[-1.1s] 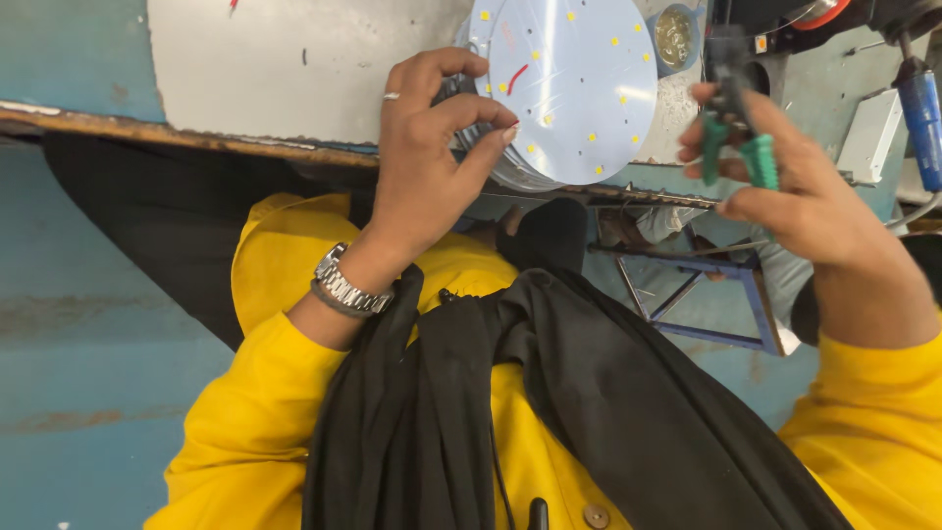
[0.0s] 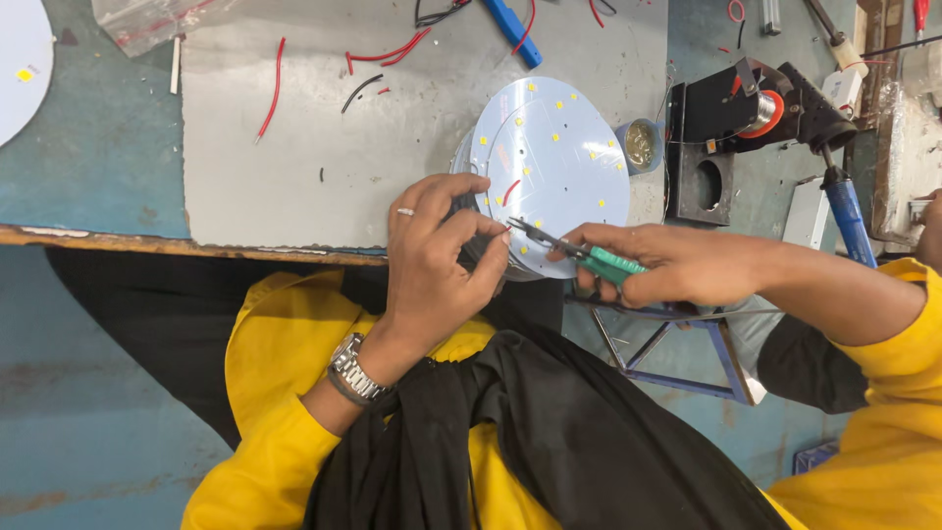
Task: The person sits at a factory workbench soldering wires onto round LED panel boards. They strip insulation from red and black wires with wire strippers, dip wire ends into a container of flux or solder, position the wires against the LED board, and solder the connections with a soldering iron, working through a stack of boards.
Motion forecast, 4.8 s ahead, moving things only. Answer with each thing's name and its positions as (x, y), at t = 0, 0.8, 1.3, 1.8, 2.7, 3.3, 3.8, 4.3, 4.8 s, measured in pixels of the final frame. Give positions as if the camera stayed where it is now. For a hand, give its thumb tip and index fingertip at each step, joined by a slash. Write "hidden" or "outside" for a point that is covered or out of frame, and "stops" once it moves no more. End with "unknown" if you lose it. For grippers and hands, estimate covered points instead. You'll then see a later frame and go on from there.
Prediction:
green-handled wire strippers: (577, 253) (570, 276) (575, 275) (579, 262) stops
left hand: (502, 240)/(491, 235) (501, 249)/(491, 246) (509, 241)/(500, 240) (507, 236)/(500, 234) (515, 231)/(501, 236) stops
right hand: (624, 300)/(555, 262) (595, 334)/(565, 246) (602, 324)/(572, 244) (609, 314)/(566, 241) (599, 313)/(571, 238) (607, 314)/(574, 240) (603, 313)/(571, 243) (602, 311)/(578, 251) (599, 316)/(570, 248)

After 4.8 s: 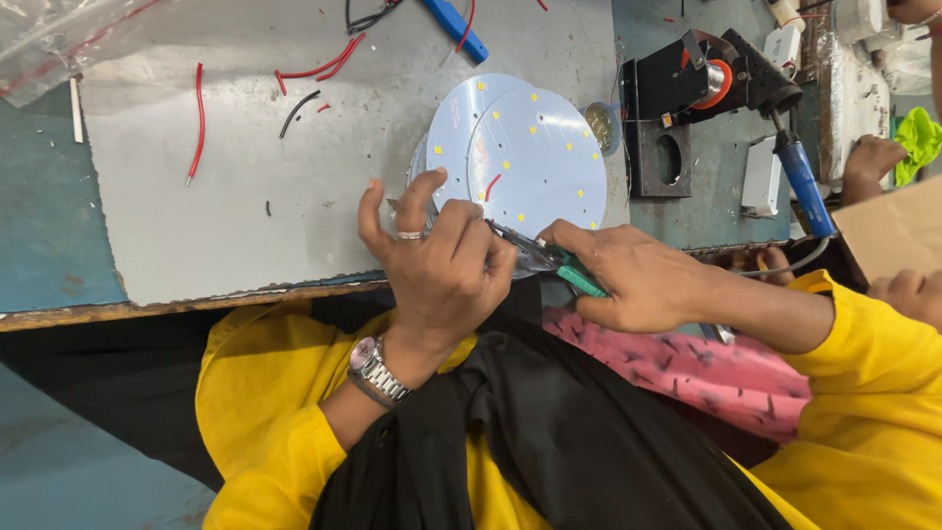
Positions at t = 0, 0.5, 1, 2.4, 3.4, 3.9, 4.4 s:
green-handled wire strippers: (552, 258) (554, 246) (562, 238) (566, 241) (589, 243) (553, 8) (517, 32)
round white LED board with red lead: (536, 180) (536, 178) (550, 175) (553, 180) (554, 192) stops
short red wire piece: hidden hidden (498, 206) hidden hidden (490, 209) (471, 212)
left hand: (489, 231)/(476, 241) (489, 226)/(476, 236) (496, 213)/(486, 209) (502, 221)/(494, 221) (498, 214)/(489, 229) (489, 225)/(482, 222) (459, 224)/(458, 214)
right hand: (580, 306)/(543, 240) (586, 292)/(549, 234) (591, 283)/(549, 231) (595, 286)/(555, 227) (599, 274)/(574, 230) (566, 66)/outside (530, 61)/(562, 6)

